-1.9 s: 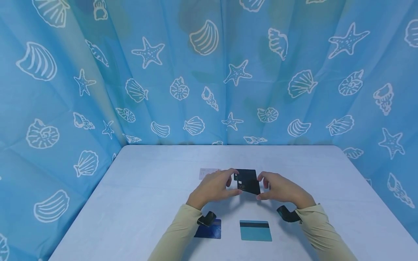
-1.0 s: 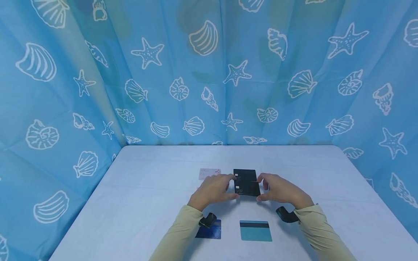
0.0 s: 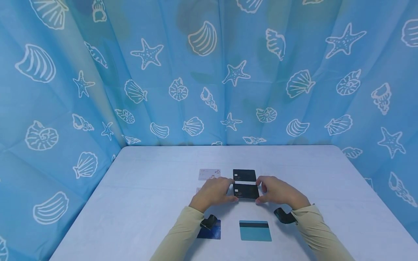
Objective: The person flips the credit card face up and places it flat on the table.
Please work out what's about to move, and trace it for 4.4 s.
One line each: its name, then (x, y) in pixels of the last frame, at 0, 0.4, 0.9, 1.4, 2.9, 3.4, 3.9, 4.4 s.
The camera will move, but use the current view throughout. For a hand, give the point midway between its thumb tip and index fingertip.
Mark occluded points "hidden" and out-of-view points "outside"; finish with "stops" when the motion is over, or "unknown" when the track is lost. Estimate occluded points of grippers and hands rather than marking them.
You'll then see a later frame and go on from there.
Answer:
left hand: (238, 189) (238, 191) (238, 191) (238, 192) (238, 192) (239, 193) (236, 180) (230, 175)
right hand: (257, 192) (257, 193) (257, 194) (258, 194) (258, 194) (258, 194) (255, 184) (247, 177)

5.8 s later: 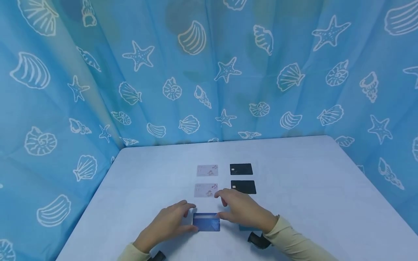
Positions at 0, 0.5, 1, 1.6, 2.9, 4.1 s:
left hand: (201, 216) (200, 219) (200, 220) (200, 219) (199, 217) (209, 207)
right hand: (218, 204) (218, 215) (218, 219) (218, 220) (217, 217) (217, 213)

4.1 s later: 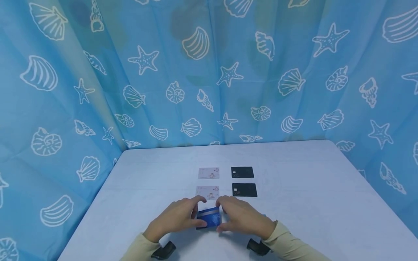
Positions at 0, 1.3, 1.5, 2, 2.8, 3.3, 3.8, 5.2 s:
dark blue VIP card: (208, 218) (212, 215) (212, 215) (211, 214) (211, 212) (214, 211) (216, 210) (211, 205)
left hand: (210, 209) (220, 212) (221, 212) (221, 211) (219, 209) (219, 205) (221, 205) (210, 199)

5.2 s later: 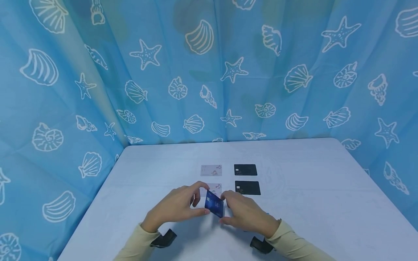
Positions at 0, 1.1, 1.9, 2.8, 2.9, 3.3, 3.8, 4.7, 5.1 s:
dark blue VIP card: (214, 204) (211, 206) (208, 211) (207, 212) (207, 212) (207, 214) (206, 214) (201, 211) (201, 211)
left hand: (213, 198) (205, 202) (204, 208) (204, 211) (204, 211) (204, 212) (203, 212) (206, 208) (211, 200)
right hand: (222, 208) (223, 208) (222, 212) (221, 214) (221, 213) (220, 214) (220, 214) (221, 209) (226, 194)

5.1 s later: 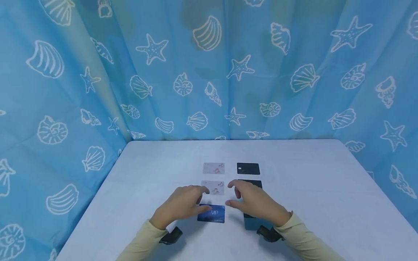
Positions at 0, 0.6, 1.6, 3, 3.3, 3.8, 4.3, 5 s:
teal card with magnetic stripe: (256, 224) (256, 224) (256, 224) (262, 215) (263, 216) (260, 212) (262, 212) (265, 208)
left hand: (214, 198) (230, 188) (250, 209) (246, 215) (246, 214) (244, 211) (244, 211) (248, 207)
right hand: (229, 193) (246, 183) (254, 205) (265, 216) (265, 215) (263, 213) (264, 213) (265, 209)

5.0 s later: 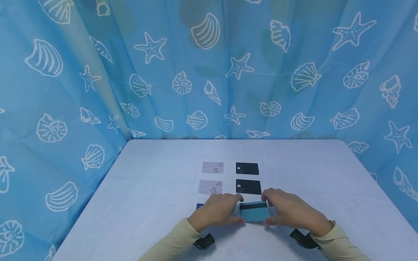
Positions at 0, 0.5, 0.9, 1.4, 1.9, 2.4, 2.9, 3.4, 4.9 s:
teal card with magnetic stripe: (254, 212) (254, 210) (253, 209) (252, 208) (252, 208) (251, 207) (252, 206) (254, 206) (256, 203)
left hand: (246, 208) (251, 206) (255, 205) (258, 205) (257, 206) (257, 205) (257, 203) (259, 202) (256, 193)
right hand: (264, 210) (262, 208) (259, 206) (256, 207) (254, 207) (256, 207) (256, 211) (253, 212) (258, 208)

